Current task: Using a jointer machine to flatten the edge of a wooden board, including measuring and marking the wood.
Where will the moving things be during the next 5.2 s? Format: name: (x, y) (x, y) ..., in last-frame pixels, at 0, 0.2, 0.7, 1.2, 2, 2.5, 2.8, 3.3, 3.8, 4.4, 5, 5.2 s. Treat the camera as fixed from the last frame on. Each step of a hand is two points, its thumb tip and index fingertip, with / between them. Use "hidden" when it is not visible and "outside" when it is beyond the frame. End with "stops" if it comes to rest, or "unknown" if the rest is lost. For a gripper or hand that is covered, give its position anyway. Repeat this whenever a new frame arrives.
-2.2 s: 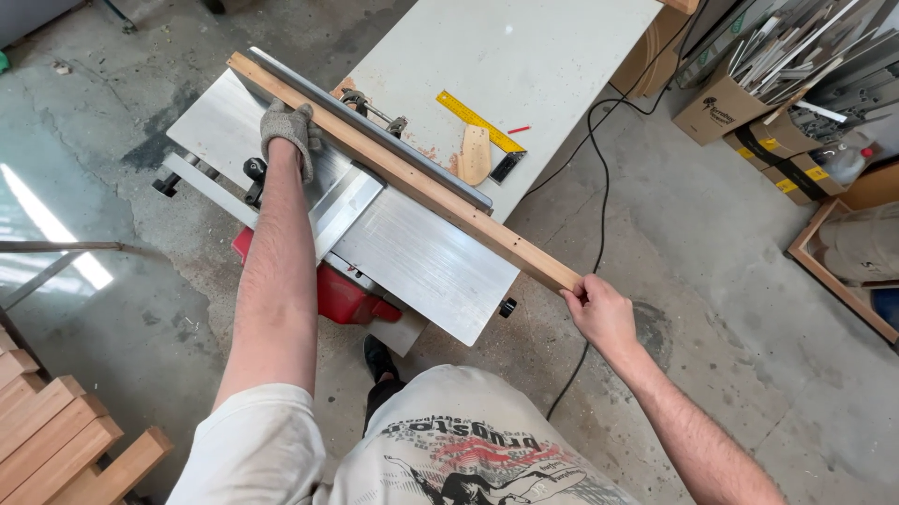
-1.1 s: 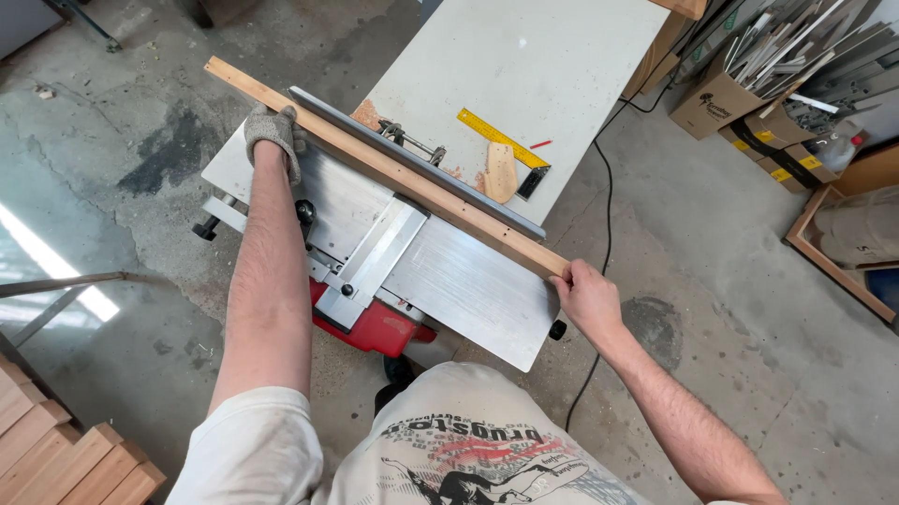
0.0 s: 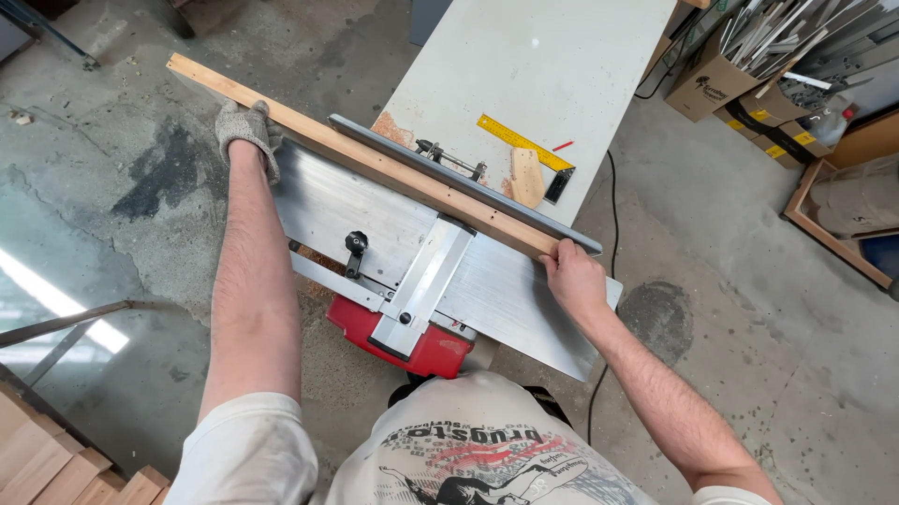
long pale wooden board: (362, 157) (348, 147) (325, 136) (300, 127) (266, 109) (245, 103) (218, 96) (240, 124) (312, 216) (242, 193) (408, 195) (466, 220)
left hand: (263, 102)/(233, 103) (248, 96)/(239, 92) (224, 84)/(218, 87) (204, 76)/(196, 75) (172, 61)/(164, 60) (163, 59)/(142, 53) (221, 73)/(230, 100) (184, 134)/(203, 137) (348, 332)/(343, 349) (268, 303)/(264, 283) (488, 253)/(425, 216) (545, 249)/(487, 237)
right hand: (546, 259)/(558, 259) (534, 251)/(550, 251) (513, 243)/(528, 240) (494, 233)/(510, 228) (461, 217)/(476, 213) (443, 211)/(460, 203) (417, 197)/(431, 190) (322, 275)/(342, 200) (443, 370)/(451, 310) (461, 376)/(476, 318) (632, 170)/(635, 176) (567, 178)/(580, 187)

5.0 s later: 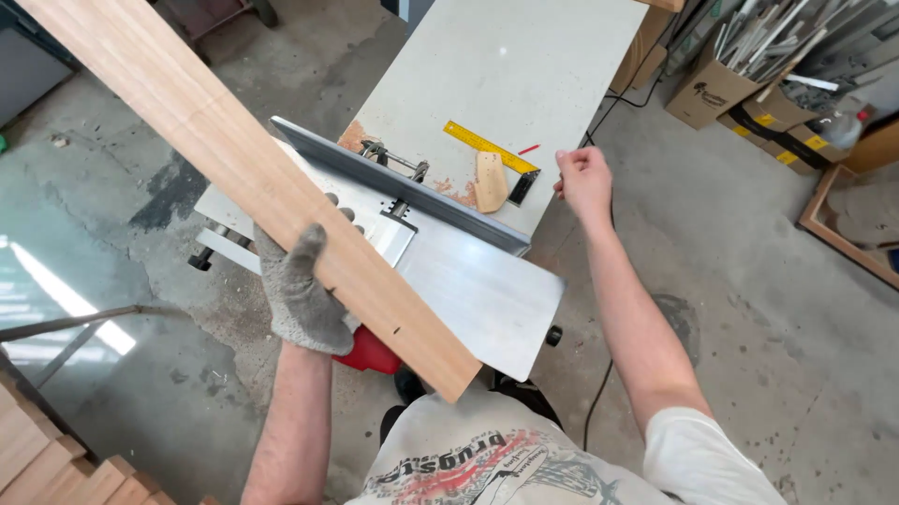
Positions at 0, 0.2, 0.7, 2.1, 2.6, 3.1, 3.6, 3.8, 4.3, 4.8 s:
long pale wooden board: (239, 161) (294, 186) (305, 219) (392, 392) (388, 414) (443, 464) (444, 504) outside outside outside
yellow try square with black handle: (497, 151) (492, 150) (498, 139) outside outside (342, 357) (349, 408) (348, 424) (439, 195) (392, 221)
left hand: (320, 218)/(280, 188) (381, 215)/(343, 209) (413, 238)/(377, 246) (393, 393)/(434, 336) (405, 412)/(433, 342) (445, 483)/(461, 401) outside/(462, 432) outside/(484, 474) outside outside
right hand: (554, 161)/(560, 168) (519, 177)/(535, 187) (518, 169)/(538, 170) outside outside (481, 346)/(454, 322) (482, 370)/(451, 345) (480, 374)/(449, 354) (515, 194)/(489, 169) (485, 196)/(466, 185)

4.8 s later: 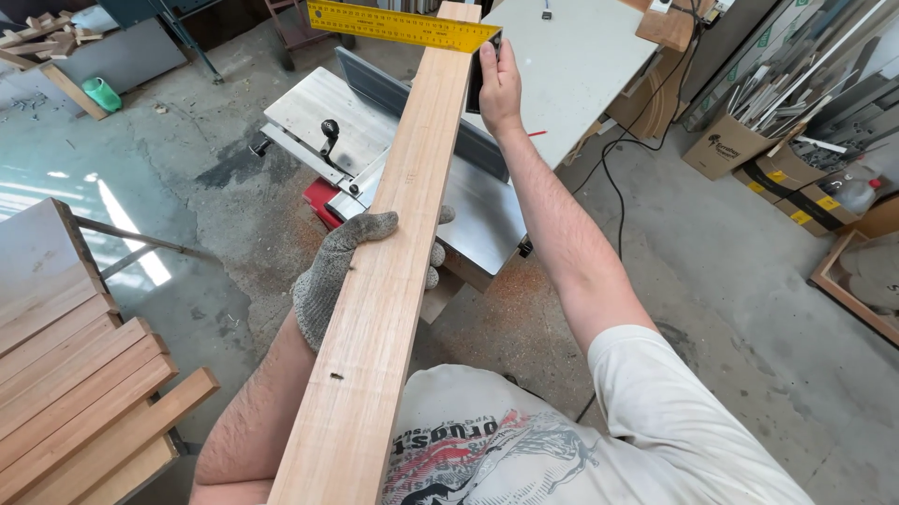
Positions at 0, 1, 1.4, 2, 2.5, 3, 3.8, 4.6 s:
long pale wooden board: (396, 224) (286, 264) (256, 275) (314, 227) (323, 403) (251, 351) (248, 302) (270, 333)
yellow try square with black handle: (417, 29) (541, 132) (524, 140) stops
red pencil: (537, 133) (537, 133) (536, 136) (584, 81) (335, 348) (283, 379) (218, 351) (237, 316)
right hand: (486, 46)/(475, 48) (538, 175)/(539, 185) (543, 153)/(538, 148) (581, 85)/(573, 87) (349, 383)/(320, 347) (281, 380)/(281, 349) (221, 317)/(217, 317) (247, 295)/(249, 288)

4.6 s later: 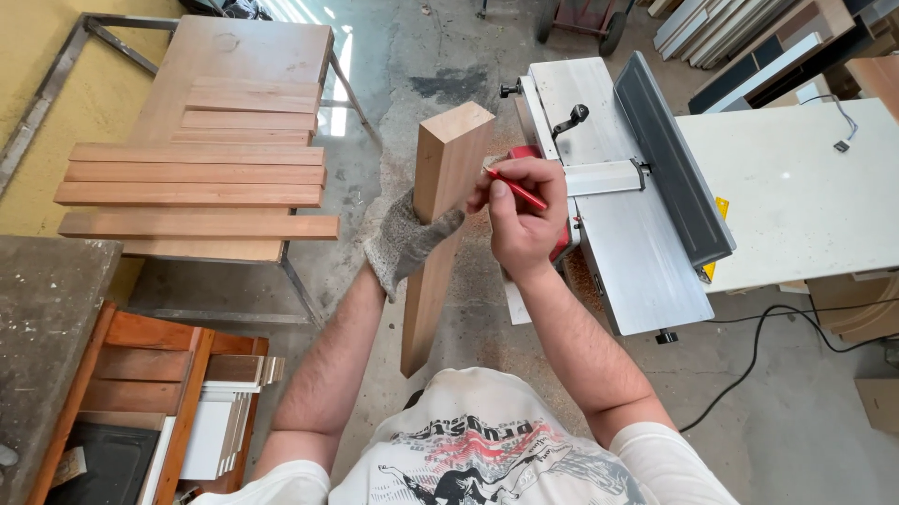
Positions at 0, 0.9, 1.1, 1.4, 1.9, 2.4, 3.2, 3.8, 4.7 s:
long pale wooden board: (438, 224) (448, 241) (450, 257) (452, 270) (435, 235) (301, 204) (182, 216) (193, 220) (187, 225)
red pencil: (517, 191) (553, 204) (551, 198) hidden hidden hidden hidden hidden hidden
left hand: (485, 211)/(462, 177) (480, 219)/(465, 197) (482, 242)/(472, 216) (483, 266)/(467, 227) (463, 234)/(441, 219) (334, 213)/(338, 177) (227, 221)/(233, 200) (226, 215)/(238, 202) (231, 216)/(239, 210)
right hand: (492, 183)/(495, 179) (532, 187)/(521, 172) (524, 203)/(525, 173) (500, 202)/(512, 200) (569, 178)/(579, 172) (442, 208)/(450, 211) (325, 198)/(334, 210) (313, 246)/(327, 250) (324, 254)/(339, 257)

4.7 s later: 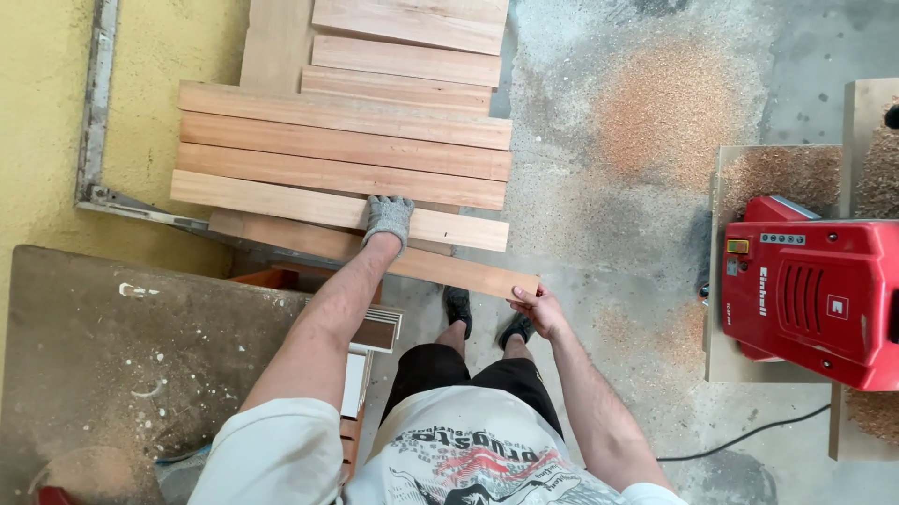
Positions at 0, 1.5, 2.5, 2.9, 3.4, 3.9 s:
long pale wooden board: (340, 210) (338, 204) (322, 166) stops
long wooden board with knots: (372, 257) (379, 256) (581, 286) outside outside outside
left hand: (399, 217)/(405, 205) (391, 219)/(393, 198) (578, 291)/(561, 218) (851, 353)/(881, 309) outside outside
right hand: (513, 286)/(520, 279) (525, 277)/(531, 269) (667, 338)/(648, 326) (698, 463)/(686, 445) outside outside

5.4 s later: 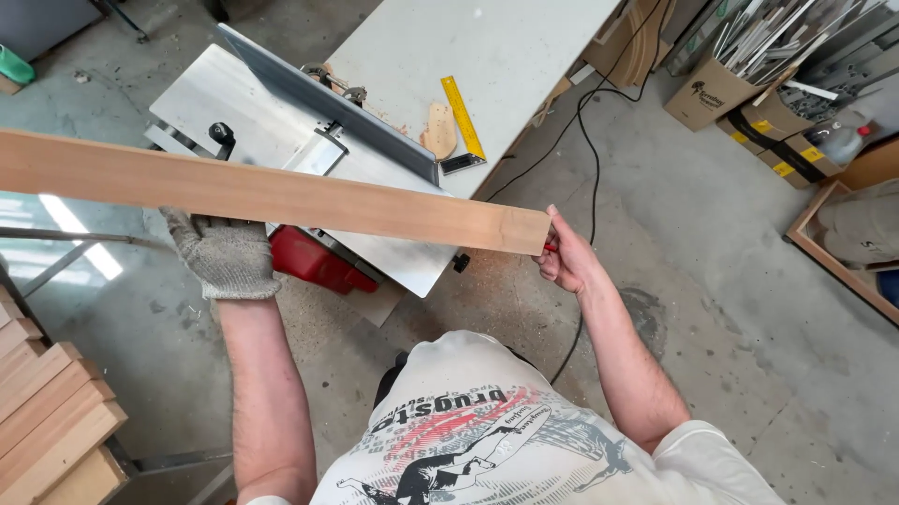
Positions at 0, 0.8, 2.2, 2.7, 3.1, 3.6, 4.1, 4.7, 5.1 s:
long wooden board with knots: (246, 192) (185, 267) (367, 171) (562, 189) (734, 206) (524, 282) (524, 275) (514, 260) (496, 247)
red pencil: (549, 245) (503, 145) hidden (479, 117) stops
silver jointer blade guard: (312, 159) (312, 159) (312, 159) (312, 159) (301, 171) (301, 173) (291, 179) (274, 200) (275, 198)
left hand: (161, 197)/(188, 174) (64, 297)/(78, 269) (239, 200)/(263, 187) (261, 238)/(260, 233) (283, 199)/(277, 188) (277, 197)/(269, 193) (281, 240)/(236, 196) (257, 260)/(225, 217) (257, 255)/(231, 220)
right hand: (553, 204)/(529, 239) (500, 158)/(494, 162) (404, 184)/(405, 151) unknown

